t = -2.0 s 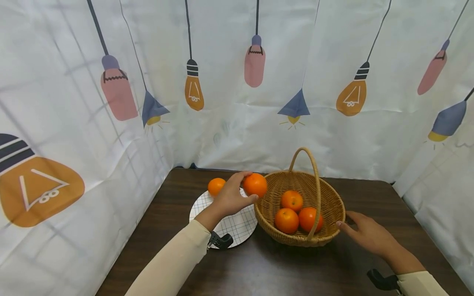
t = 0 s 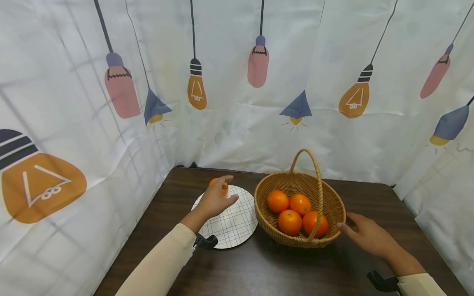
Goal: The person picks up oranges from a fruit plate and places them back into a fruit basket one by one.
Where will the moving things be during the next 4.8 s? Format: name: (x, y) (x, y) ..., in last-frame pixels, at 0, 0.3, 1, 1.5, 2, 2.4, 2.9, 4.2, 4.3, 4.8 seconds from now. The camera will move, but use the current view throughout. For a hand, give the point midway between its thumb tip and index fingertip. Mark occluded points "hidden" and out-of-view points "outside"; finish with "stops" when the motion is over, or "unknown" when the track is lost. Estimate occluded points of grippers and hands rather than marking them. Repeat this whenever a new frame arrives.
orange: (218, 186) (218, 186) (219, 187) (219, 187) (219, 187) (218, 187) (219, 188) (230, 197) (231, 197) (237, 194)
left hand: (228, 188) (219, 189) (206, 189) (204, 190) (206, 189) (208, 189) (209, 190) (222, 198) (223, 198) (228, 194)

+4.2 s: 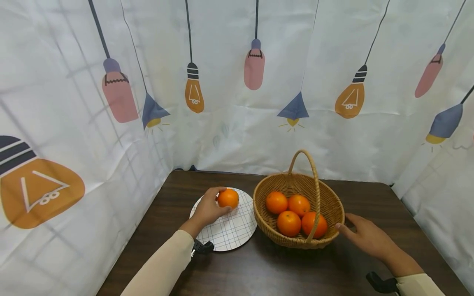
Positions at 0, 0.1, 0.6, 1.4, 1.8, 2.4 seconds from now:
orange: (228, 199) (229, 198) (235, 195) (246, 190) (255, 189) (266, 194)
left hand: (220, 200) (222, 200) (227, 196) (238, 191) (248, 191) (258, 195)

